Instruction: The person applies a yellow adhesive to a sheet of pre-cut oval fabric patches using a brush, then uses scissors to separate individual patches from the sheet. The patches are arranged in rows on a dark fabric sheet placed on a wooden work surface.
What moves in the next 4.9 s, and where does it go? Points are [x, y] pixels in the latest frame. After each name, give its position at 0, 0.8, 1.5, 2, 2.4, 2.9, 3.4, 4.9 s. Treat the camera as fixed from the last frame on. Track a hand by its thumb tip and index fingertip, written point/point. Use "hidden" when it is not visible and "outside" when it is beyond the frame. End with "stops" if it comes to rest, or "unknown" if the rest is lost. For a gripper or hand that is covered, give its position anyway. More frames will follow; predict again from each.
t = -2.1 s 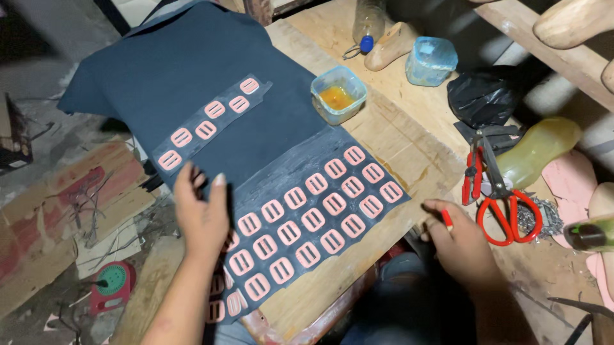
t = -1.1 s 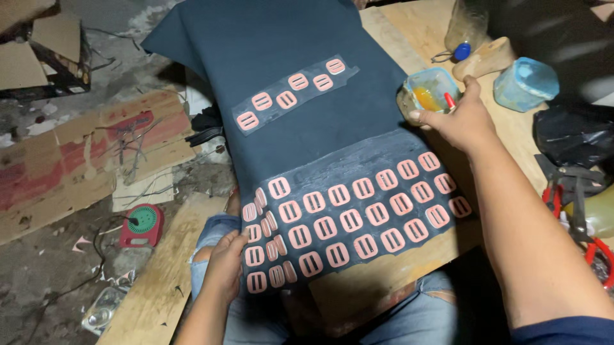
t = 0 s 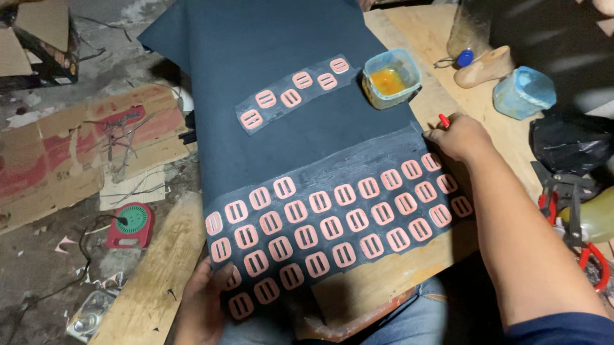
dark fabric sheet with pink oval patches: [296, 118] [302, 123] [371, 116] [367, 119] [367, 116] [361, 116] stops
open plastic tub of yellow glue: [390, 80] [390, 80] [390, 80] [390, 80] [435, 62] [426, 121] [424, 129] [424, 129]
small brush with red-tipped handle: [446, 124] [447, 140] [504, 99] [487, 127] [448, 74] [452, 130] [468, 134] [397, 163]
left hand: [228, 268]/[230, 252] [231, 277]/[234, 256] [351, 285]/[352, 271] [315, 151]/[306, 153] [314, 154]/[305, 155] [314, 155]/[305, 155] [323, 172]/[310, 152] [337, 187]/[325, 165]
right hand: [425, 134]/[446, 127] [438, 157]/[438, 142] [501, 97]/[521, 82] [457, 128]/[478, 112] [410, 85]/[466, 35] [419, 144]/[461, 95] [485, 122]/[476, 131] [386, 164]/[393, 161]

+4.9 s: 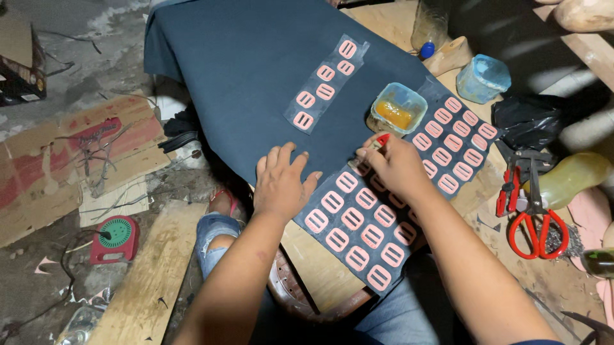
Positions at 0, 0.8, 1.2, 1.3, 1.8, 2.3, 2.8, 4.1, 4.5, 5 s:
small brush with red-tipped handle: [374, 148] [390, 144] [376, 148] [375, 154] [391, 165] [384, 148] [363, 160] [365, 155] [348, 143] [390, 146]
right hand: [364, 149]/[370, 146] [379, 147]/[387, 146] [367, 153]/[373, 150] [366, 157]/[374, 154] [384, 172]/[381, 170] [379, 152]/[381, 145] [358, 170]/[355, 163] [354, 163]/[367, 158] [338, 150]/[353, 145] [378, 146]/[392, 142]

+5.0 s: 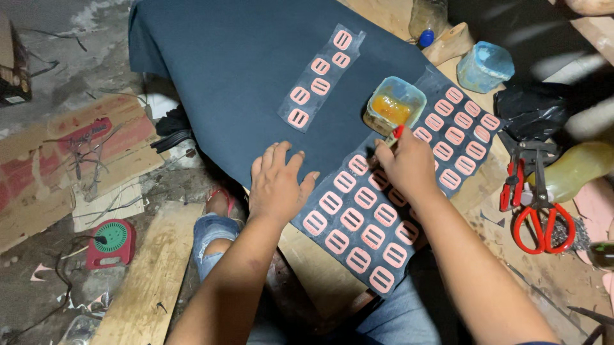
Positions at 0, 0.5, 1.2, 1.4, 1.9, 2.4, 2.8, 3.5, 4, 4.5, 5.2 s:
small brush with red-tipped handle: [390, 142] [387, 174] [385, 165] [382, 163] [388, 166] [388, 154] [365, 145] [375, 161] [361, 139] [357, 134] [374, 156]
right hand: [378, 142]/[392, 137] [378, 171]/[384, 173] [374, 165]/[378, 169] [368, 162]/[378, 165] [384, 175]/[381, 170] [382, 158]/[381, 151] [362, 155]/[360, 146] [368, 168]/[366, 165] [355, 149]/[365, 145] [357, 142]/[359, 135] [366, 160]/[371, 162]

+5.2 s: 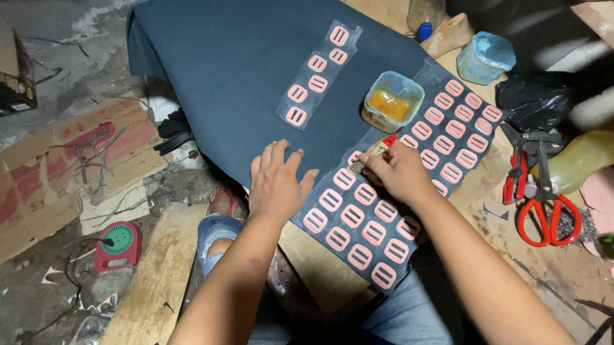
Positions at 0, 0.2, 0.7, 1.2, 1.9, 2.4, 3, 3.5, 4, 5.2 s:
small brush with red-tipped handle: [374, 152] [375, 154] [404, 88] [365, 167] [356, 145] [358, 144] [363, 170] [370, 172] [372, 176] [417, 84]
right hand: [365, 157]/[371, 158] [366, 164]/[371, 162] [396, 89]/[406, 83] [355, 175]/[357, 170] [348, 152]/[357, 147] [347, 154]/[349, 150] [356, 180]/[350, 174] [363, 182]/[360, 177] [363, 183]/[364, 178] [403, 92]/[413, 86]

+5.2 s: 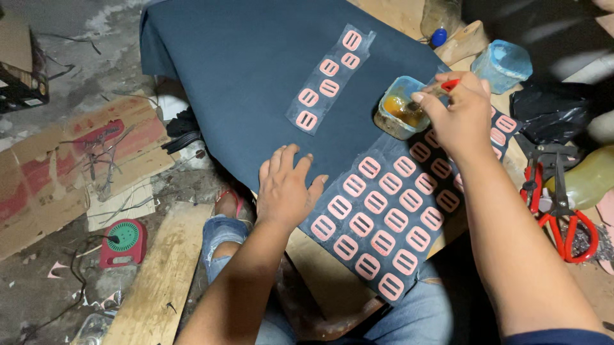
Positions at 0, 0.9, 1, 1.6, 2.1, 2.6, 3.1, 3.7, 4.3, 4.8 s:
small brush with red-tipped handle: [432, 93] [362, 158] [357, 160] [379, 184] [380, 197] [363, 172] [391, 185] [385, 198] [358, 174] [424, 94]
right hand: [418, 101]/[428, 95] [346, 169]/[359, 166] [344, 169]/[357, 168] [366, 190]/[366, 185] [375, 204]/[367, 199] [354, 180]/[354, 174] [380, 190]/[379, 187] [372, 199]/[374, 195] [344, 180]/[357, 180] [409, 98]/[429, 97]

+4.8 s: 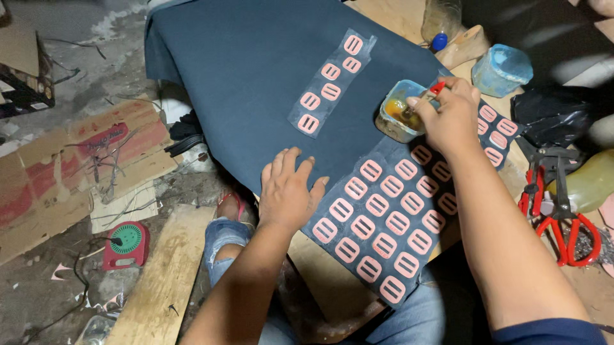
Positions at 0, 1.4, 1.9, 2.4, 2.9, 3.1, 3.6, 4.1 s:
small brush with red-tipped handle: [425, 98] [355, 184] [374, 194] [354, 221] [369, 213] [366, 211] [376, 210] [358, 193]
right hand: [411, 101]/[431, 100] [341, 189]/[355, 188] [360, 194]/[370, 195] [346, 228]/[345, 222] [359, 220]/[356, 214] [357, 217]/[353, 211] [359, 220]/[363, 219] [344, 201]/[347, 197]

